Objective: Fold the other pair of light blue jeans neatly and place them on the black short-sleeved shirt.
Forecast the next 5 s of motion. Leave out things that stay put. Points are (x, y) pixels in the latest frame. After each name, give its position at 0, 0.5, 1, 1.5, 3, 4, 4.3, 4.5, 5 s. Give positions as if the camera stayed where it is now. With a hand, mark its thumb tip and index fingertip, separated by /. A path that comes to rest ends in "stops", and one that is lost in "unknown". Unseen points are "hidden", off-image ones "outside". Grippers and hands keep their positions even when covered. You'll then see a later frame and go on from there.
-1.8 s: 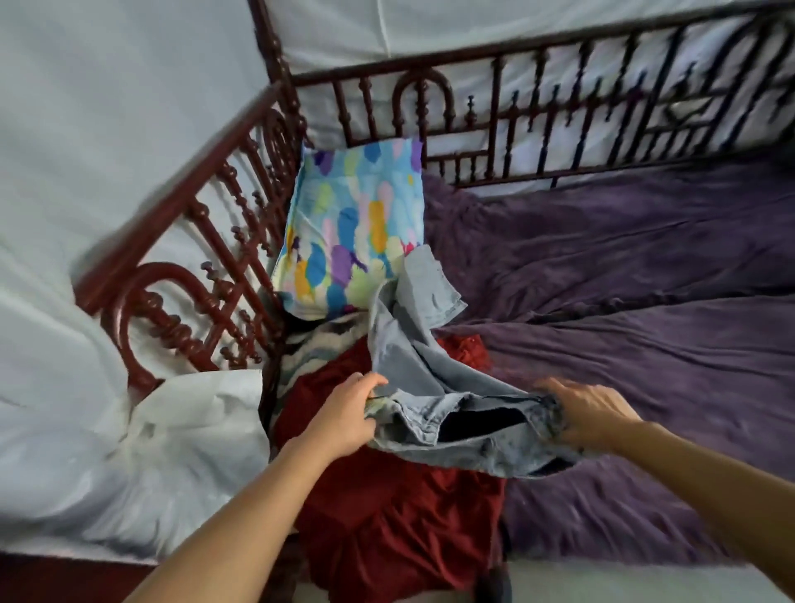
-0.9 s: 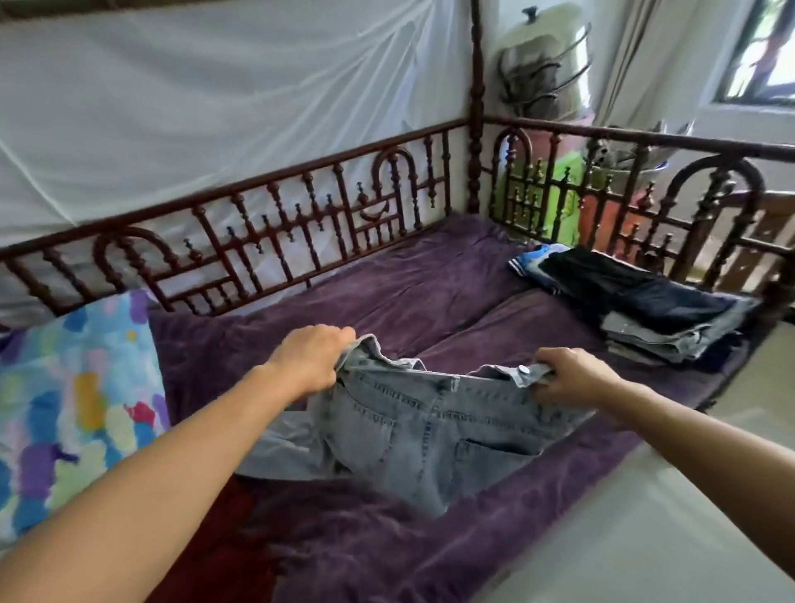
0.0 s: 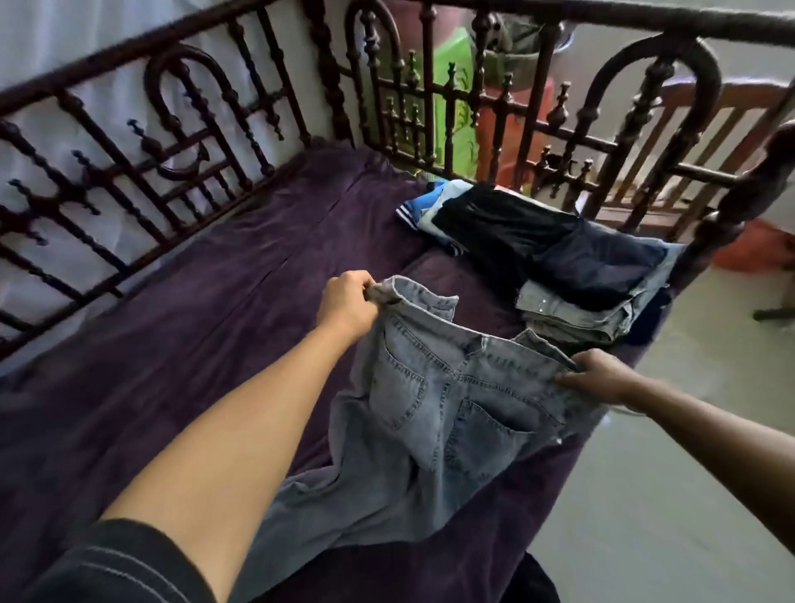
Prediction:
light blue jeans: (410, 435) (411, 422) (390, 411) (370, 386) (295, 448) (330, 445) (365, 430) (379, 444) (403, 439)
left hand: (369, 301)/(376, 298) (358, 388)/(348, 386) (313, 406)/(311, 407) (271, 475)/(256, 472) outside/(158, 602) outside (381, 597)/(374, 565) (369, 560)/(361, 541) (394, 601)/(380, 574)
right hand: (551, 379)/(567, 387) (476, 316)/(473, 309) (436, 291)/(443, 290) (408, 330)/(395, 307) (273, 602)/outside (361, 548)/(361, 535) (492, 483)/(479, 460) (485, 446)/(482, 436) (490, 435)/(508, 426)

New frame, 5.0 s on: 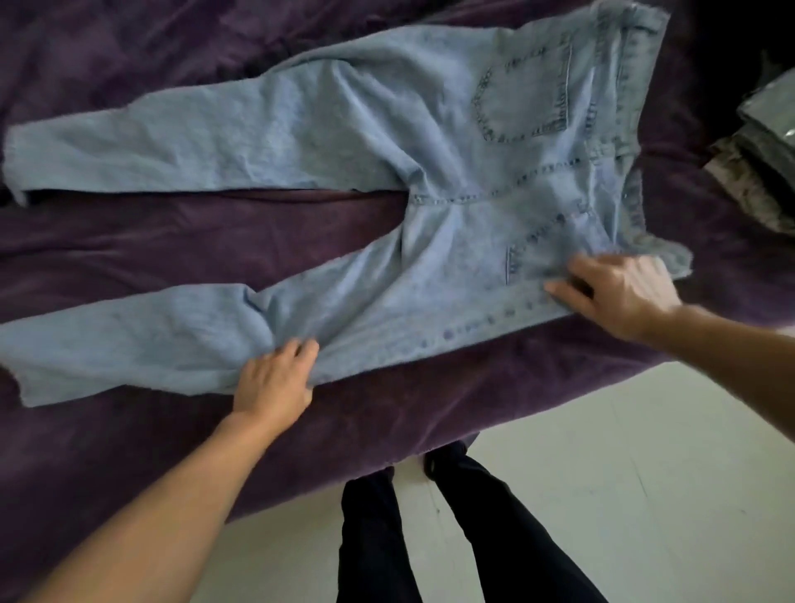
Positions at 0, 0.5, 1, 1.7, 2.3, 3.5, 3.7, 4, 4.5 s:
light blue jeans: (416, 218) (416, 228) (430, 207) (405, 192) (426, 197) (317, 286) (285, 292) (302, 280) (255, 312)
left hand: (311, 385)/(308, 353) (414, 358)/(413, 332) (408, 256)/(401, 254) (338, 68)/(345, 56) (333, 153)/(325, 151) (51, 379)/(32, 397) outside (3, 369)/(12, 378) outside
right hand: (551, 282)/(583, 284) (607, 274)/(635, 252) (649, 262)/(687, 231) (578, 24)/(600, 16) (674, 67)/(684, 53) (275, 425)/(261, 408) (207, 410)/(228, 410) (223, 317)/(226, 292) (94, 193)/(116, 168)

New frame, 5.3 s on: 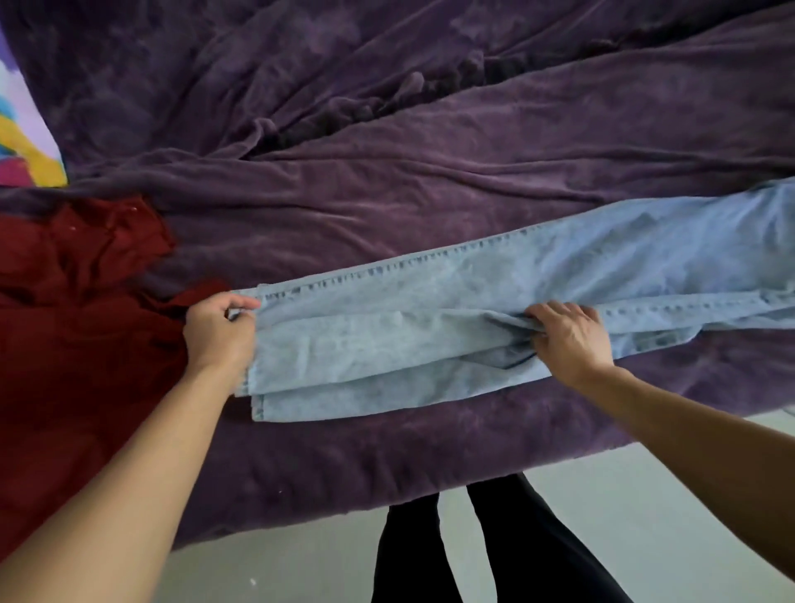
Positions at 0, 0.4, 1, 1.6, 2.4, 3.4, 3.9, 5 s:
light blue jeans: (547, 292) (567, 305) (605, 295) (700, 285) (727, 289) (595, 325) (791, 342) outside
left hand: (246, 315)/(261, 305) (289, 355)/(233, 325) (346, 302)/(350, 294) (670, 277)/(646, 264) (552, 299)/(532, 284) (533, 282)/(500, 240) (734, 285)/(714, 262) outside
right hand: (539, 342)/(532, 319) (520, 377)/(529, 383) (515, 329)/(523, 296) outside outside (606, 265)/(629, 220) outside outside

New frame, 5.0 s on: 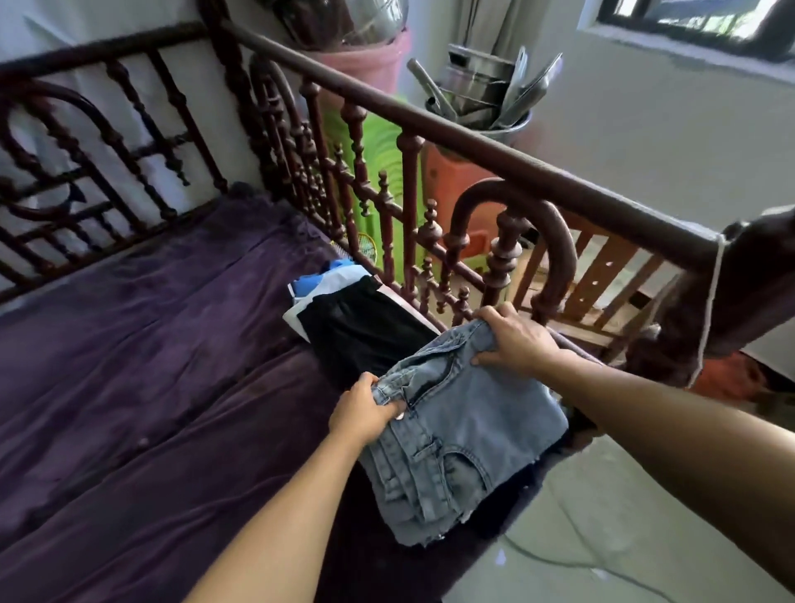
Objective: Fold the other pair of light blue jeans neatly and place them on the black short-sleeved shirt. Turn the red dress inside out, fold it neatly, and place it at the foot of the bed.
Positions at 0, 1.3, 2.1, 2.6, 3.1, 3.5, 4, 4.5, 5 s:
left hand: (406, 401)/(385, 386) outside unknown
right hand: (471, 362)/(475, 308) (328, 501)/(329, 486) unknown

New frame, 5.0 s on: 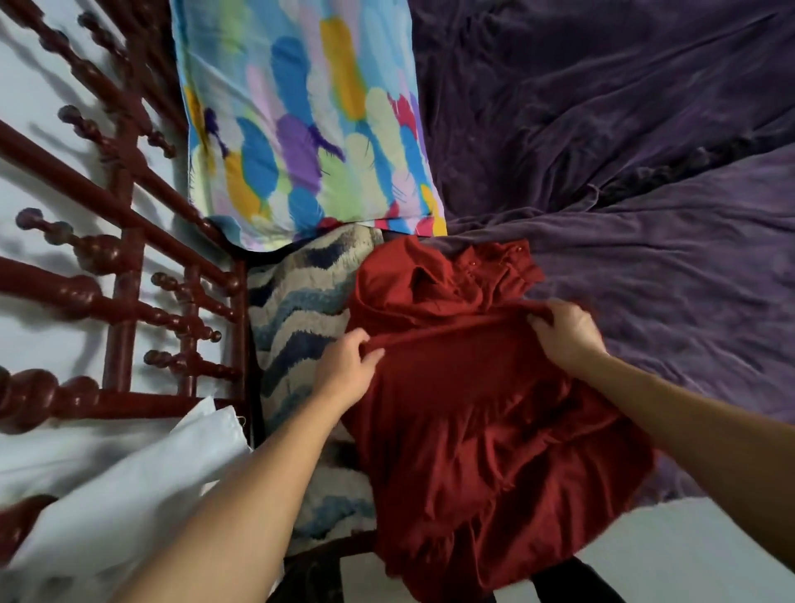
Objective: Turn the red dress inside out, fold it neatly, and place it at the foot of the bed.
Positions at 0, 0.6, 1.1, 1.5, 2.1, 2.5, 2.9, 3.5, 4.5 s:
red dress: (478, 404) (531, 406) (576, 374) (564, 373) (613, 380) (581, 398) (586, 419) (522, 413) (595, 400)
left hand: (381, 348)/(373, 351) (465, 460)/(455, 454) (491, 402)/(487, 385) (507, 437)/(503, 416) (557, 377)/(543, 356) (508, 453)/(499, 453) (523, 319)/(513, 266) (386, 410)/(379, 391) (339, 246)/(341, 253)
right hand: (529, 317)/(536, 314) (571, 435)/(580, 415) (759, 361)/(747, 353) (600, 488)/(603, 439) (787, 399)/outside (623, 408)/(619, 400) (645, 518)/(638, 506) (519, 366)/(528, 319) (604, 293)/(598, 296)

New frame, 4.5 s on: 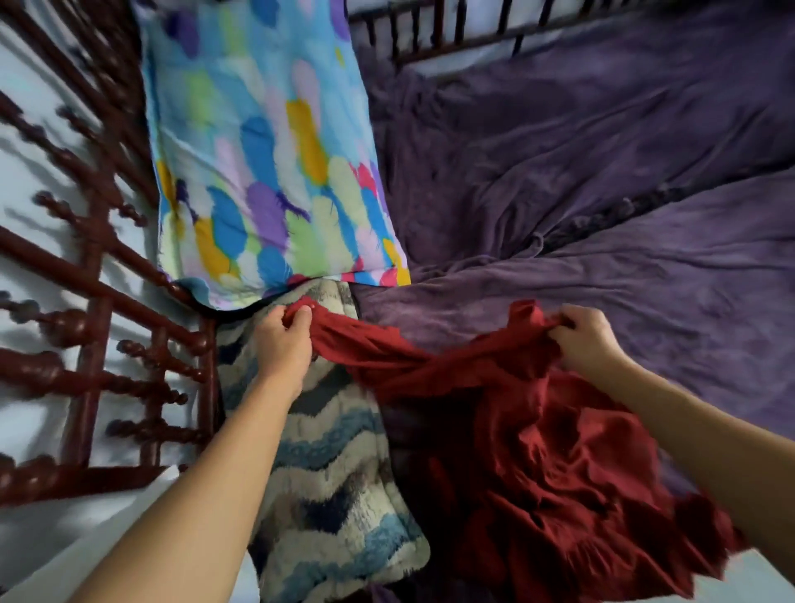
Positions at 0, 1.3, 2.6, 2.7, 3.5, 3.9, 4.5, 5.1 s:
red dress: (547, 435) outside outside outside outside hidden outside outside

